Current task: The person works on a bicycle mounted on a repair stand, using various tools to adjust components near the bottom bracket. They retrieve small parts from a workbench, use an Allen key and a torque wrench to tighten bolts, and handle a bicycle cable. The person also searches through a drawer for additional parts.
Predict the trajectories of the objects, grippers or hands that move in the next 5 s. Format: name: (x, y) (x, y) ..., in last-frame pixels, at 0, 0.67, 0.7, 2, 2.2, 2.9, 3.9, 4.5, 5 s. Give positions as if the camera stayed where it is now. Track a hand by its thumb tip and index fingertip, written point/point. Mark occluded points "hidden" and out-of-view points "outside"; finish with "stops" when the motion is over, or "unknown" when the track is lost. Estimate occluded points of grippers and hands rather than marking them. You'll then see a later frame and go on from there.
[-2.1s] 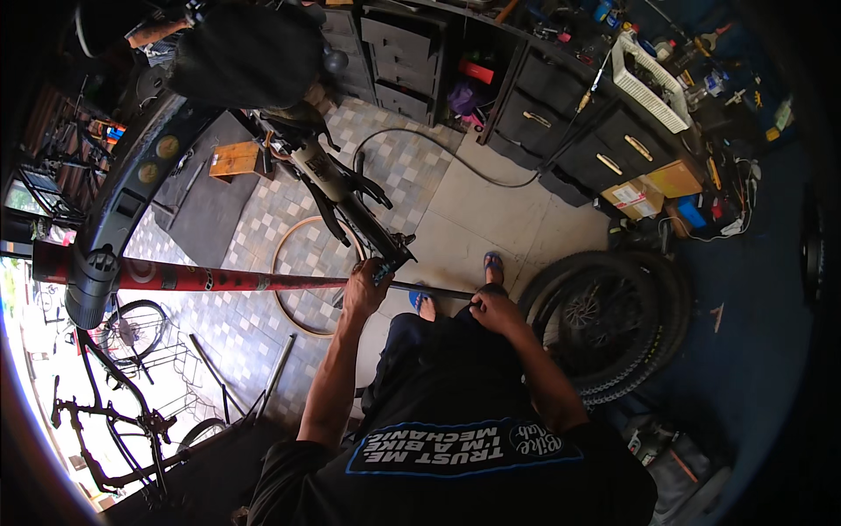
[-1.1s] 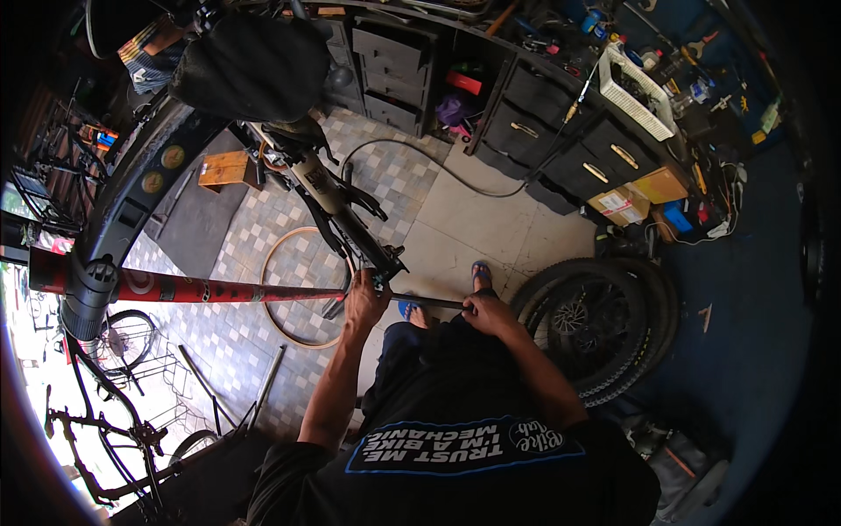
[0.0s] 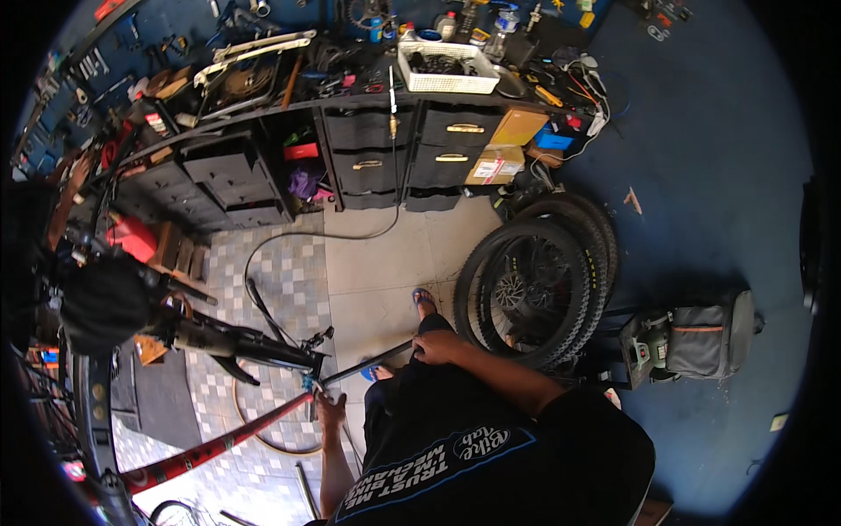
long dark metal wrench: (369, 364) hidden hidden hidden hidden (466, 174) stops
black drawer with brass handle: (461, 128) (461, 128) (461, 128) (467, 147) (467, 148) (467, 152) (471, 141) stops
slim silver metal tool: hidden hidden hidden hidden hidden (475, 145) (462, 123) hidden hidden
left hand: (344, 394)/(322, 389) (409, 290)/(399, 296) (416, 279)/(405, 283) (452, 183)/(451, 183) (453, 187)/(453, 186) (450, 191)/(452, 187) (477, 176)/(475, 161) (427, 133)/(428, 123) (443, 141)/(443, 119)
right hand: (415, 357)/(417, 347) (464, 267)/(465, 264) (468, 258)/(469, 255) (481, 150)/(480, 146) (459, 163)/(460, 154) (489, 137)/(489, 150) (484, 126)/(476, 118) (485, 136)/(482, 135) (481, 183)/(470, 178)

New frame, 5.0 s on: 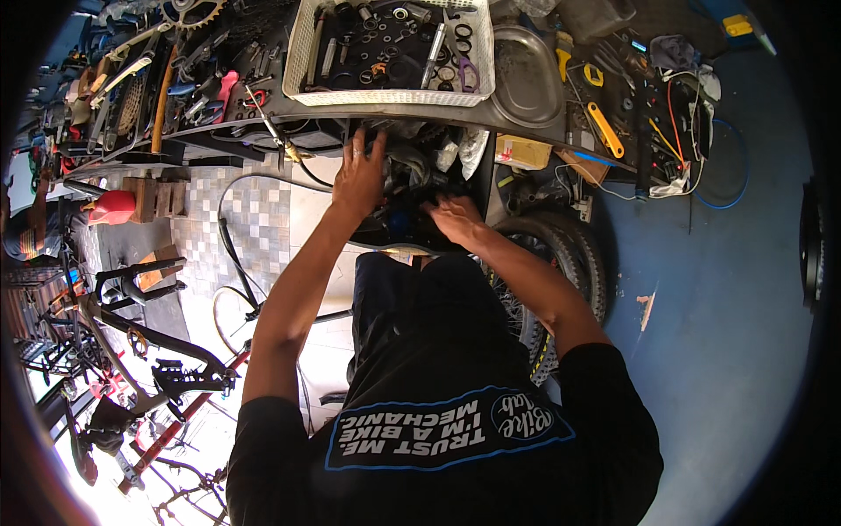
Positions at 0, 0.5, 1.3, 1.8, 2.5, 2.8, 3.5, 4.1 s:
beige plastic piece: hidden (470, 153) (478, 172) (483, 185) (468, 188) (471, 184) (444, 202) hidden
grey-green rag: (409, 163) (404, 165) (368, 136) (397, 154) stops
left hand: (375, 172)/(381, 134) (416, 208)/(423, 196) (357, 172)/(360, 161) (416, 219)/(427, 203) (360, 223)/(374, 214) (354, 227)/(368, 219) (369, 231)/(371, 219) (443, 212)/(459, 202)
right hand: (438, 220)/(427, 205) (475, 165)/(485, 145) (445, 233)/(448, 225) (479, 189)/(488, 172) (476, 197)/(485, 181) (477, 194)/(487, 177) (447, 215)/(454, 196) (433, 270)/(433, 246)

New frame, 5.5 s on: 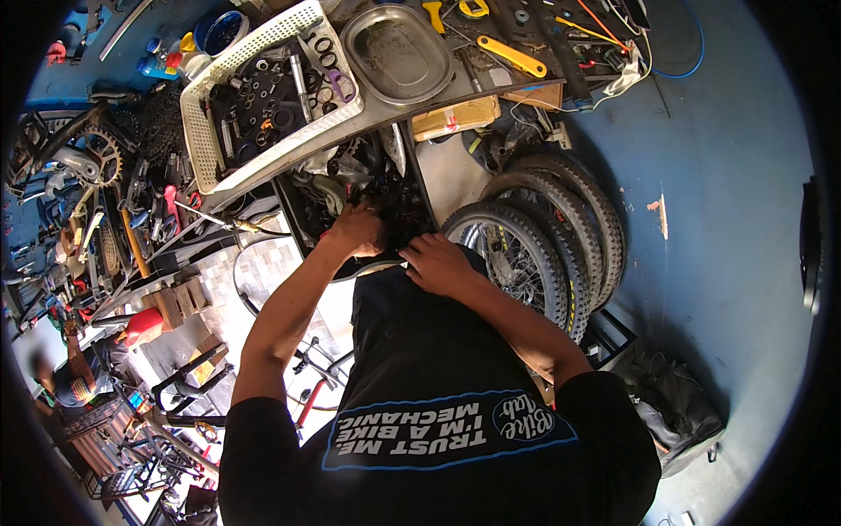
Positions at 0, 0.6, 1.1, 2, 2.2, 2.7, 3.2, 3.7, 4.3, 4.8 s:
black cylindrical socket tool: hidden hidden hidden hidden (382, 188) (378, 222) (376, 229) (376, 236) (373, 235) (380, 240)
grey-green rag: (328, 193) (342, 171) (332, 175) (332, 179) (329, 181) (330, 196) stops
left hand: (377, 245)/(382, 226) (353, 203)/(361, 179) (346, 211)/(349, 207) (351, 212)/(354, 208) (352, 218)/(354, 210) (362, 226)/(370, 216) (369, 245)/(362, 222) (367, 251)/(363, 223) (369, 253)/(357, 224) (390, 255)/(369, 226)
right hand: (411, 275)/(405, 255) (405, 270)/(405, 251) (377, 192)/(390, 159) (376, 175)/(385, 162) (379, 194)/(384, 186) (391, 232)/(394, 220) (405, 216)/(393, 224) (386, 254)/(388, 225) (392, 246)/(381, 218) (397, 244)/(375, 228)

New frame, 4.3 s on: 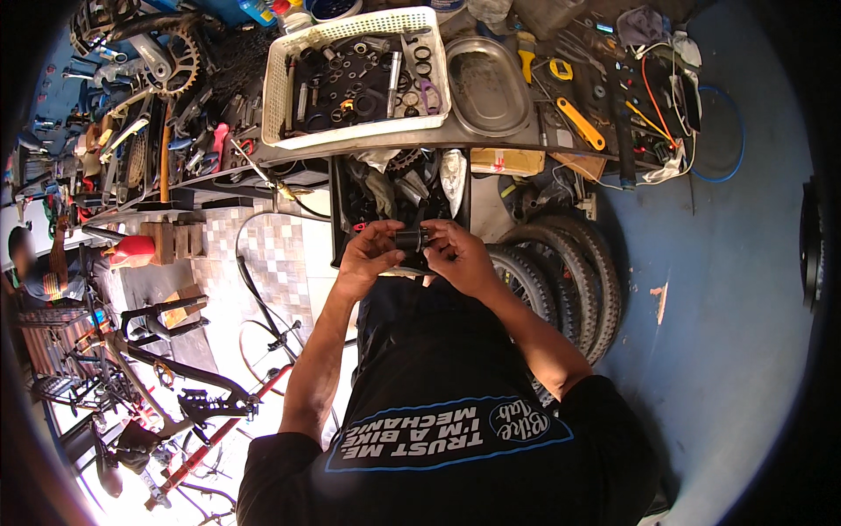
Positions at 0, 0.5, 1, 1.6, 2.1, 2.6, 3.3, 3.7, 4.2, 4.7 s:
black long-handled tool: hidden hidden hidden hidden (362, 201) (380, 201) (429, 202) (409, 238) stops
left hand: (402, 255)/(399, 225) (424, 263)/(413, 230) (416, 265)/(408, 230) (387, 250)/(381, 232) (387, 230)/(381, 213) (391, 240)/(389, 228) (414, 259)/(413, 255) (398, 262)/(396, 258) (389, 269)/(387, 266) (387, 270)/(386, 266)
right hand: (426, 255)/(424, 227) (433, 254)/(417, 233) (431, 252)/(427, 237) (376, 195)/(369, 175) (446, 257)/(450, 244) (399, 225)/(414, 217) (433, 220)/(452, 219) (393, 185)/(392, 170) (396, 170)/(389, 158) (409, 170)/(399, 159)

